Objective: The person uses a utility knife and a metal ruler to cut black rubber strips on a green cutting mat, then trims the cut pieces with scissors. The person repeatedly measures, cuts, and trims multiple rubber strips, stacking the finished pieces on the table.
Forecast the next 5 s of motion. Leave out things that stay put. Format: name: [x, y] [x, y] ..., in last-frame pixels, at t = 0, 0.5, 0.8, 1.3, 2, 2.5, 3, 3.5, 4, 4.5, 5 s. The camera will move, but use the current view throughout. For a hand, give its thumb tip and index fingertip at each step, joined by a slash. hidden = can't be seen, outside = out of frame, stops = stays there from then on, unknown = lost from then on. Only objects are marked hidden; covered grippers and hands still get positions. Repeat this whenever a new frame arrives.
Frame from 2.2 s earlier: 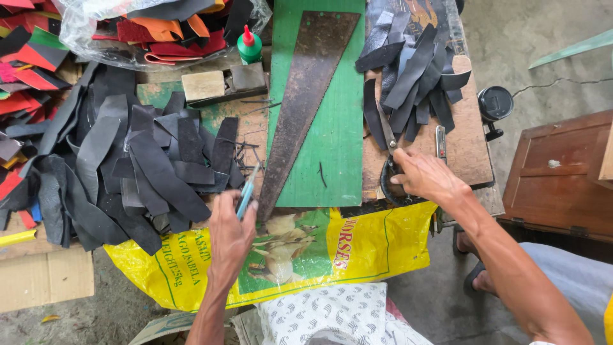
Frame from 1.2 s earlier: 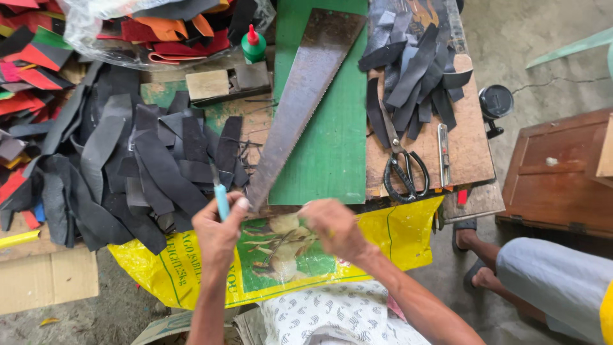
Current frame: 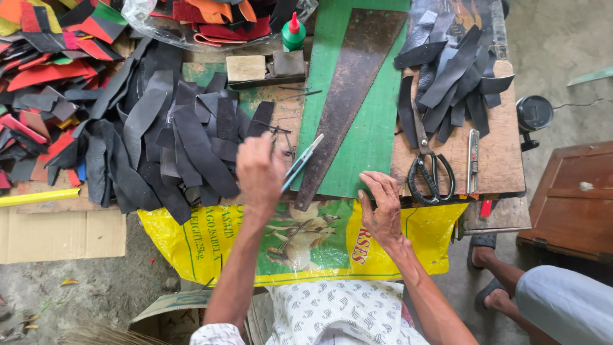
black rubber strip: [259, 123] [255, 120] [231, 122] [316, 175] [319, 181] [325, 190] [322, 189] [328, 190] [331, 177] [329, 167] [330, 154]
long black rubber strip: [227, 120] [227, 120] [227, 120] [227, 120] [228, 128] [250, 117] [238, 122] [252, 142] stops
black rubber strip: hidden hidden hidden hidden hidden hidden hidden [191, 103] [218, 114] [312, 171] [319, 175]
left hand: [281, 147]/[269, 134] [250, 122]/[246, 116] [238, 126]/[236, 117] [228, 158]/[205, 146] [223, 150]/[217, 148] [244, 112]/[245, 100] [239, 108]/[241, 99] [236, 125]/[218, 116] [230, 115]/[219, 120] [310, 167]/[308, 151] [304, 159]/[301, 143]
right hand: [362, 193]/[363, 175] [363, 193]/[363, 178] [361, 189]/[361, 172] [324, 187]/[322, 175] [328, 195]/[327, 184] [333, 201]/[331, 191] [331, 200]/[329, 192] [335, 201]/[334, 192] [336, 190]/[336, 179] [332, 183]/[330, 169] [329, 185]/[328, 169]

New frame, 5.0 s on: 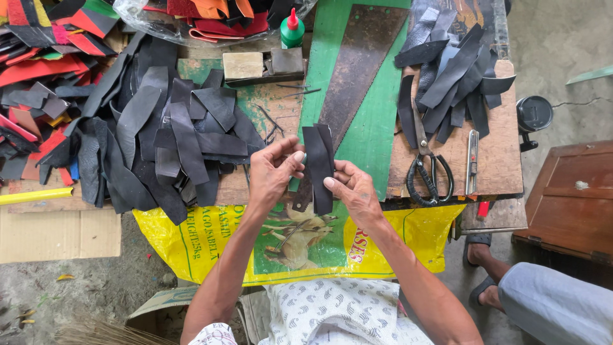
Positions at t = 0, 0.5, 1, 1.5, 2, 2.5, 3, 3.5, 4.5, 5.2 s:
black rubber strip: [328, 149] hidden hidden hidden [328, 168] [338, 159] hidden hidden hidden hidden
black rubber strip: [317, 170] [317, 172] [335, 169] [330, 171] hidden hidden hidden hidden hidden hidden
black rubber strip: [222, 145] [222, 145] [225, 149] [230, 129] [291, 147] [311, 164] [330, 164] [334, 166] [345, 164] [340, 174]
left hand: [302, 153]/[298, 137] [308, 163]/[305, 149] [218, 142]/[220, 123] [230, 120]/[222, 113] [280, 144]/[265, 130] [303, 178]/[305, 172] [325, 178]/[324, 175] [323, 180]/[321, 164] [283, 187]/[276, 150] [330, 153]/[325, 141]
right hand: [327, 180]/[325, 164] [323, 182]/[316, 168] [339, 180]/[335, 163] [335, 181]/[331, 165] [330, 184]/[328, 166] [341, 173]/[340, 155] [337, 176]/[334, 160] [332, 176]/[335, 156] [348, 171]/[345, 156] [346, 172]/[341, 158]

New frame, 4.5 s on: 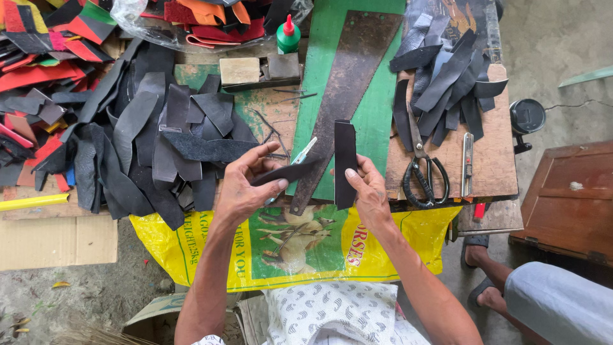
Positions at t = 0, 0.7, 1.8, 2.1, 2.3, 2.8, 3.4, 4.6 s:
black rubber strip: [345, 164] [342, 173] [354, 172] [351, 171] [361, 177] [358, 181] [354, 177] [355, 175]
left hand: [283, 185]/[276, 148] [330, 152]/[326, 140] [317, 170]/[315, 155] [349, 192]/[339, 164] [272, 164]/[270, 140] [188, 143]/[192, 119] outside [217, 120]/[217, 114]
right hand: [348, 171]/[345, 156] [346, 171]/[341, 158] [356, 171]/[353, 156] [353, 176]/[350, 161] [362, 176]/[357, 163] [362, 178]/[356, 166] [360, 176]/[356, 165] [359, 172]/[358, 158]

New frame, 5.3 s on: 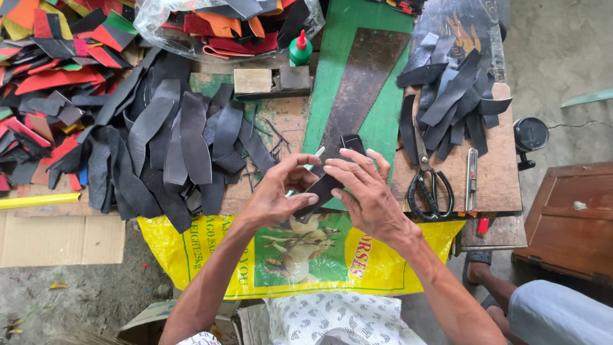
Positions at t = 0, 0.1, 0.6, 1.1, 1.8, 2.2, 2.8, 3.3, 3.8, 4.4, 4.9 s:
rusty saw blade used as a ruler: [354, 103] [354, 103] [354, 103] [354, 103] [354, 103] [354, 103] [354, 103] [354, 103] [354, 103] [346, 104] [342, 104]
light blue utility knife: [308, 165] [308, 165] [308, 165] [308, 165] [308, 165] [308, 165] [308, 165] [308, 165] [303, 160] [290, 212] [262, 196]
black rubber strip: [354, 149] [354, 149] [354, 149] [354, 149] [354, 149] [354, 149] [354, 149] [374, 150] [367, 149] [384, 154] [395, 153]
black rubber strip: [321, 192] [322, 190] [331, 188] [327, 198] [327, 203] [326, 211] [352, 169] [349, 166] [346, 160] [373, 164] [375, 159]
left hand: [315, 200]/[316, 164] [313, 201]/[315, 163] [314, 198]/[323, 175] [320, 210]/[327, 188] [308, 214]/[322, 196] [302, 212]/[318, 197] [350, 195]/[353, 179] [346, 192]/[345, 180] [294, 176]/[288, 162] [298, 214]/[283, 207] [275, 204]/[278, 198]
right hand: [334, 193]/[326, 167] [333, 193]/[329, 170] [330, 193]/[327, 183] [329, 197]/[332, 207] [326, 204]/[324, 210] [324, 207]/[327, 220] [373, 172]/[375, 162] [359, 178]/[364, 161] [344, 167]/[362, 147] [377, 160]/[391, 147] [374, 168]/[390, 150]

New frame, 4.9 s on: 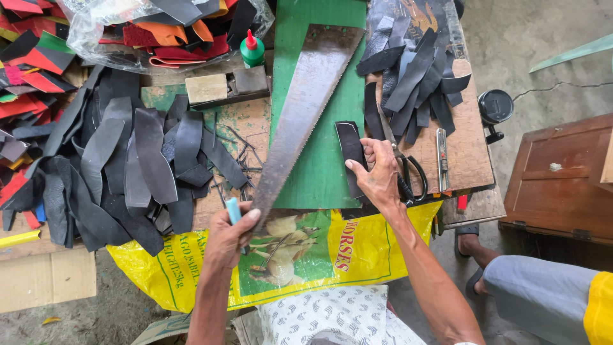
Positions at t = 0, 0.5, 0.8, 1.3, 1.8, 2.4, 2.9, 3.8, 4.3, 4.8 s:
rusty saw blade used as a ruler: [305, 103] [295, 100] [294, 97] [295, 99] [304, 99] [307, 104] [309, 108] [303, 122] [302, 113] [301, 108]
light blue utility knife: [235, 213] [220, 207] [222, 208] [225, 209] [253, 218] [267, 237] [266, 238] [267, 241] [267, 232] [265, 222]
black rubber strip: [350, 153] [330, 160] [305, 168] [306, 172] [304, 168] [287, 141] [288, 145] [284, 149] hidden hidden
left hand: [255, 214]/[258, 207] [242, 210]/[250, 202] [246, 210]/[254, 203] [246, 210]/[255, 204] [270, 218]/[278, 214] [286, 241]/[294, 235] [286, 240]/[292, 235] [291, 241]/[295, 234] [288, 236]/[293, 232] [288, 226]/[292, 231]
right hand: [350, 163]/[362, 142] [338, 159]/[345, 151] [313, 176]/[314, 162] [306, 219]/[307, 180] [296, 190]/[296, 161] [306, 188]/[298, 173] [304, 190]/[298, 172] [303, 157]/[305, 134] [301, 154]/[293, 126] [297, 154]/[293, 123]

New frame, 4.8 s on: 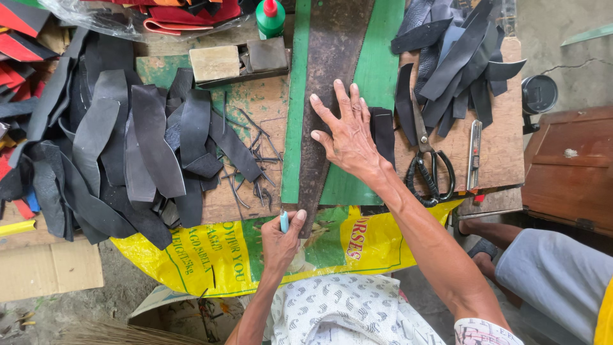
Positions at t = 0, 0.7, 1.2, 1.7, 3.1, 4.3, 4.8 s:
light blue utility knife: [284, 221] [285, 222] [285, 221] [284, 222] [244, 225] [300, 115] [301, 117]
left hand: [301, 214]/[305, 217] [306, 213]/[310, 220] [303, 213]/[308, 223] [304, 213]/[307, 225] [260, 218]/[262, 218] [301, 116]/[304, 111] [302, 118]/[303, 117]
right hand: [315, 136]/[313, 99] [311, 154]/[315, 99] [310, 162]/[316, 99] [310, 161]/[316, 99] [311, 161]/[314, 100] stops

